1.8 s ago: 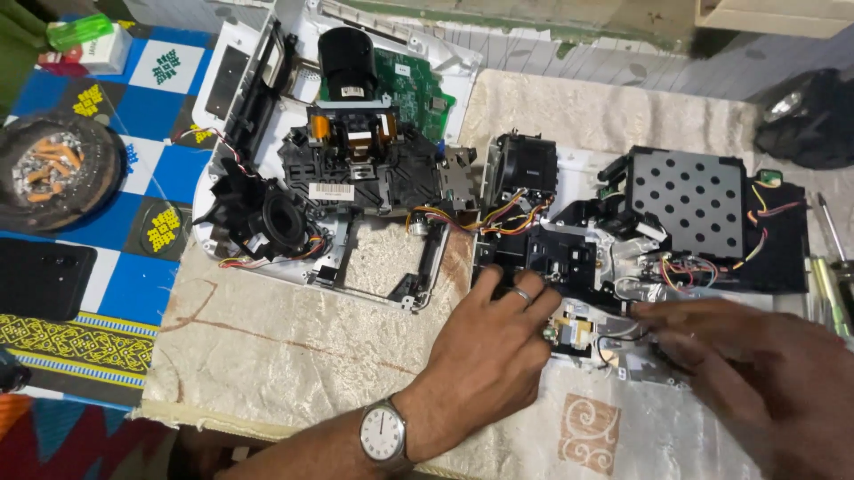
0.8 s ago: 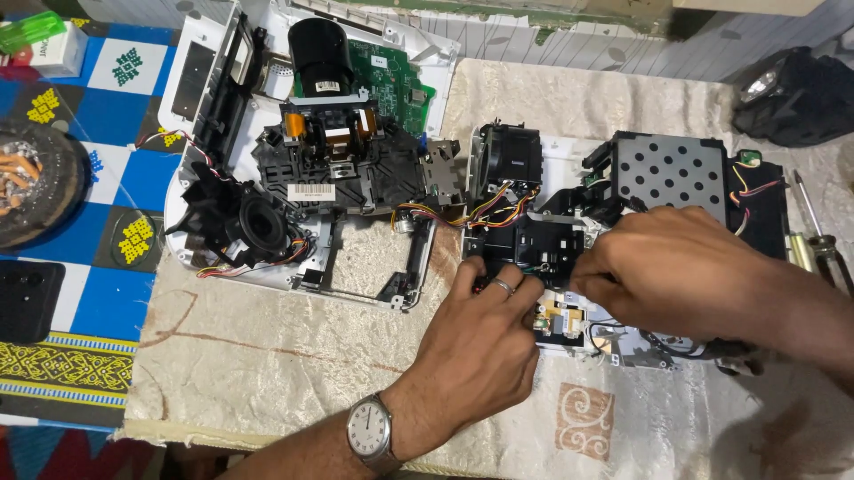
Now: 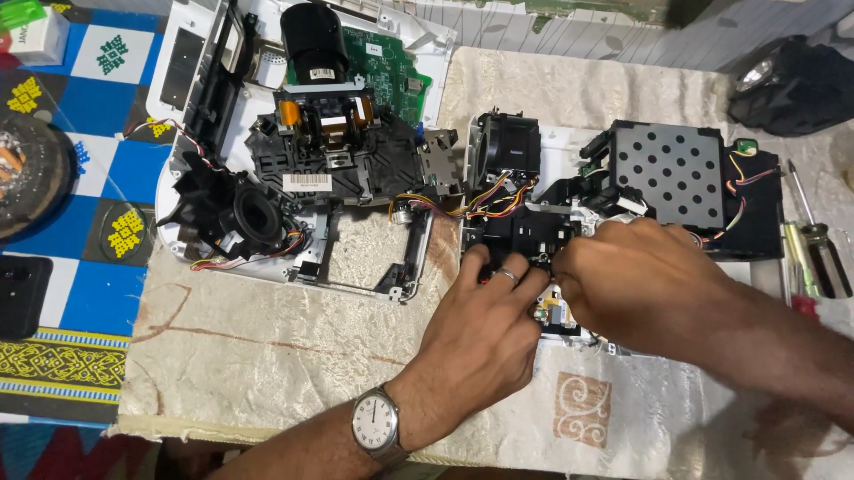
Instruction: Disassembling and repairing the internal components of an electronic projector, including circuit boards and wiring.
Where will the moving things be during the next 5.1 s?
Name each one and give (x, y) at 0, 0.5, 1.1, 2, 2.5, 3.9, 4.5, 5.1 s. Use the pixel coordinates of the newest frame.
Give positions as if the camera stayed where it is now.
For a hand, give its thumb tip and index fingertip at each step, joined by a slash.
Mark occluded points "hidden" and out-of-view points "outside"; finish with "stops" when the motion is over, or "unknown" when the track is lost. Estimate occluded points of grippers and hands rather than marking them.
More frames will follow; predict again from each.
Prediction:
thin metal tweezers: hidden hidden (692, 259) (830, 230) hidden hidden hidden (805, 248)
left hand: (529, 333)/(520, 337) (529, 339)/(526, 333) (534, 339)/(523, 315) (530, 282)/(567, 260) (450, 231)/(494, 197) (482, 247)/(512, 208) (482, 252)/(508, 213) (478, 252)/(514, 215)
right hand: (576, 280)/(586, 292) (567, 273)/(585, 293) (669, 260)/(651, 244) (822, 237)/(815, 240) (738, 260)/(733, 253) (503, 281)/(497, 257) (516, 267)/(520, 274) (509, 276)/(517, 275)

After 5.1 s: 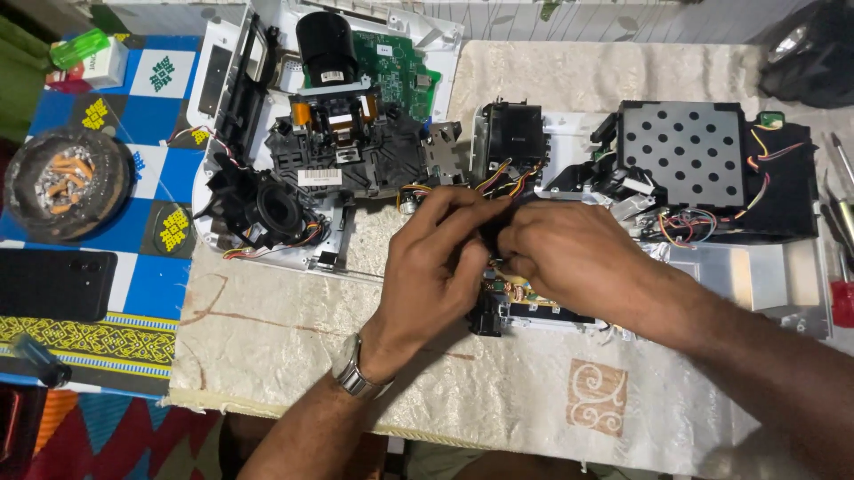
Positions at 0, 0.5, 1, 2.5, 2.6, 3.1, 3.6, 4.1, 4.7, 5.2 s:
long yellow-handled screwdriver: (837, 257) (837, 257) (837, 257) (837, 257) (837, 257) (837, 257) (837, 257) (837, 257) (837, 257) (848, 244)
left hand: (470, 237)/(503, 200) (465, 223)/(504, 195) (479, 234)/(511, 205) (532, 284)/(552, 256) (534, 283)/(554, 252) (540, 284)/(574, 265) (571, 274)/(612, 259) (560, 275)/(587, 252) (523, 211)/(494, 170) (516, 212)/(501, 180)
right hand: (515, 264)/(524, 263) (498, 291)/(516, 272) (507, 292)/(520, 285) (628, 302)/(603, 294) (632, 301)/(610, 291) outside (837, 167)/(837, 159) (829, 180)/(825, 166) outside/(847, 145) (816, 262)/(812, 246)

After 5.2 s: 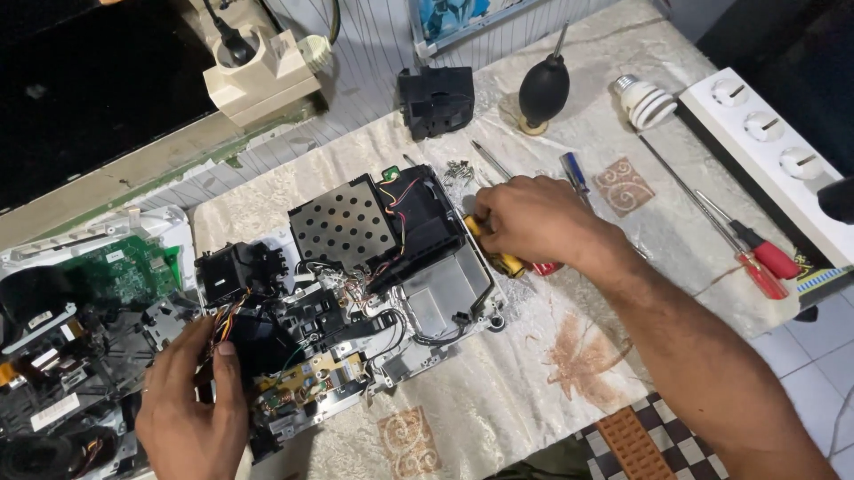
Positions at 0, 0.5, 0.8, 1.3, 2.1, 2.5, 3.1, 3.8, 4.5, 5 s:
long yellow-handled screwdriver: (478, 229) (480, 242) (480, 242) (480, 242) (480, 242) (480, 242) (480, 253) (452, 203) (191, 386) (190, 386)
left hand: (223, 345)/(212, 321) (223, 346)/(212, 322) (223, 349)/(211, 323) (223, 347)/(213, 323) (219, 348)/(210, 323) (198, 362)/(195, 330) (177, 375)/(173, 343) (226, 406)/(235, 371) (315, 362)/(313, 302) (311, 354)/(297, 302)
right hand: (490, 243)/(488, 231) (465, 181)/(446, 181) (473, 177)/(452, 184) (463, 175)/(448, 174) (469, 191)/(474, 183) (489, 217)/(485, 211) (491, 209)/(484, 200) (502, 187)/(519, 183) (346, 189)/(366, 165) (338, 205)/(355, 181)

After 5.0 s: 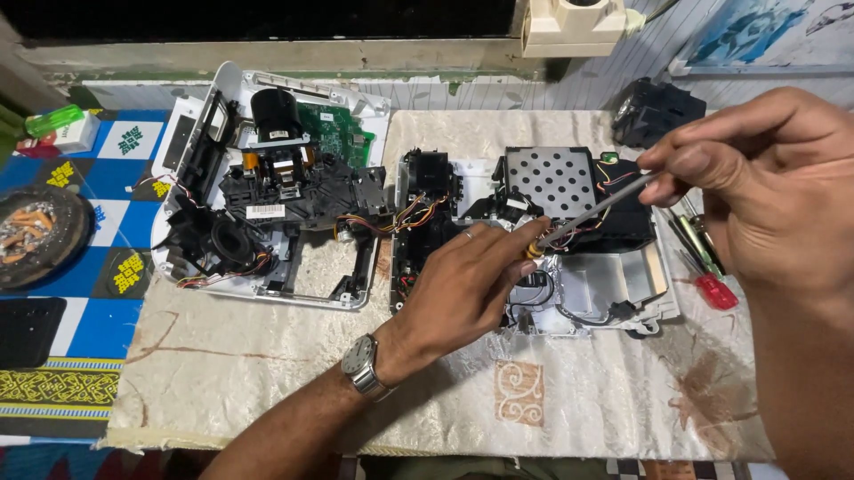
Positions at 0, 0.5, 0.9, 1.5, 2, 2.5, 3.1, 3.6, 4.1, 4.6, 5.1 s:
long yellow-handled screwdriver: (574, 224) (553, 214) (540, 211) (521, 178) (526, 234) (568, 345) (550, 262) (523, 247) (507, 247) (478, 234) (453, 240)
small silver screw: hidden hidden hidden (582, 48) (603, 52) (531, 187) hidden hidden hidden hidden hidden
left hand: (524, 269)/(539, 220) (513, 262)/(526, 211) (512, 256)/(524, 202) (508, 250)/(515, 194) (520, 283)/(528, 213) (440, 274)/(448, 277) (451, 293)/(442, 304) (449, 290)/(451, 291) (448, 289)/(450, 289) (448, 287)/(448, 284) (480, 261)/(488, 226)
right hand: (674, 149)/(691, 138) (633, 138)/(661, 126) (635, 114)/(660, 98) (599, 144)/(619, 121) (542, 179)/(550, 165) (547, 282)/(555, 256) (525, 280)/(511, 264) (500, 277)/(489, 267) (488, 281)/(474, 265) (474, 279)/(465, 262) (471, 280)/(475, 274)

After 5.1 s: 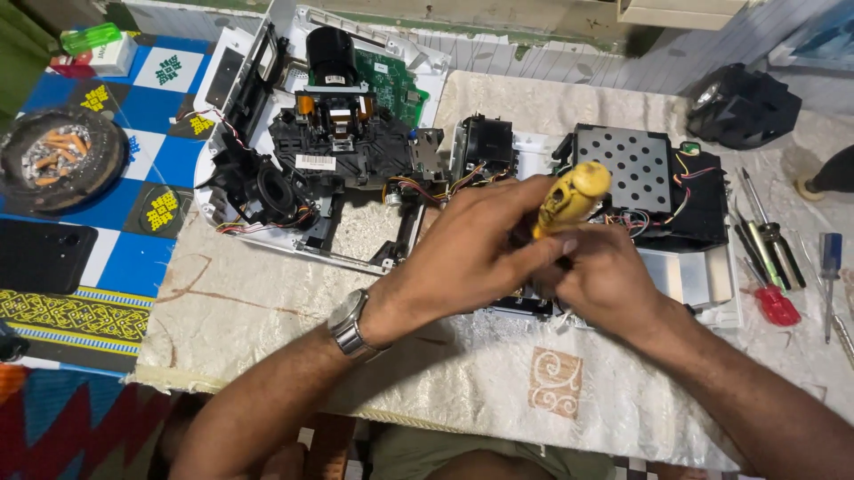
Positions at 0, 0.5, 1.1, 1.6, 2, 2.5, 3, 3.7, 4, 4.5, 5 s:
long yellow-handled screwdriver: (554, 216) (563, 228) (554, 226) (573, 216) (577, 215) (545, 225) (553, 222) (549, 228) (559, 232) (548, 223) (557, 225)
left hand: (565, 243)/(575, 206) (568, 259)/(580, 216) (487, 268)/(470, 277) (493, 266)/(486, 270) (476, 284)/(474, 280) (478, 282)/(474, 281) (480, 278)/(474, 284) (475, 280)/(470, 280) (480, 283)/(470, 279) (478, 282)/(484, 270) (479, 278)/(470, 282)
right hand: (529, 261)/(534, 255) (608, 247)/(562, 174) (571, 227)/(614, 181) (549, 221)/(629, 182) (537, 225)/(644, 184) (553, 258)/(576, 185) (545, 236)/(589, 193) (571, 242)/(590, 193) (555, 265)/(609, 188) (546, 238)/(550, 189) (563, 232)/(608, 183)

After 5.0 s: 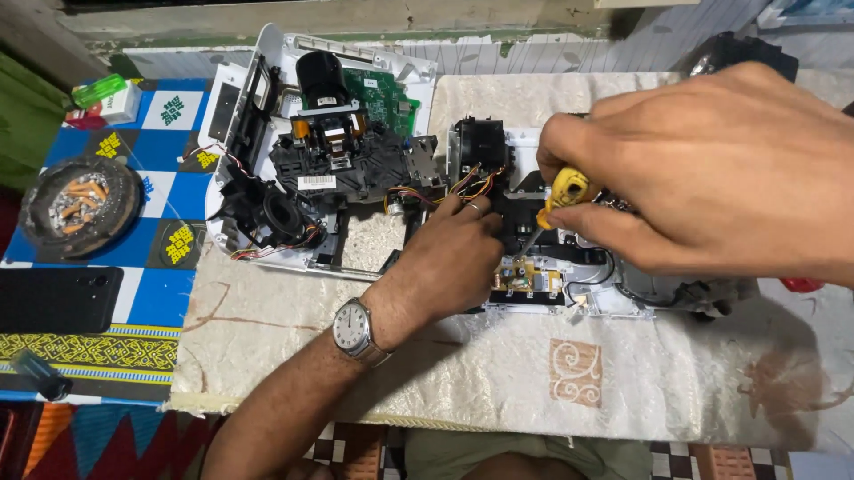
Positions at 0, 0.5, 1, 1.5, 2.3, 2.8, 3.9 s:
long yellow-handled screwdriver: (552, 209) (576, 203) (547, 225) (570, 195) (571, 211) (580, 192) (564, 216)
right hand: (559, 215)/(598, 163) (543, 213)/(657, 169) (575, 229)/(567, 188) (534, 197)/(606, 164) (544, 223)/(588, 165) (544, 206)/(656, 168) (534, 246)/(587, 172)

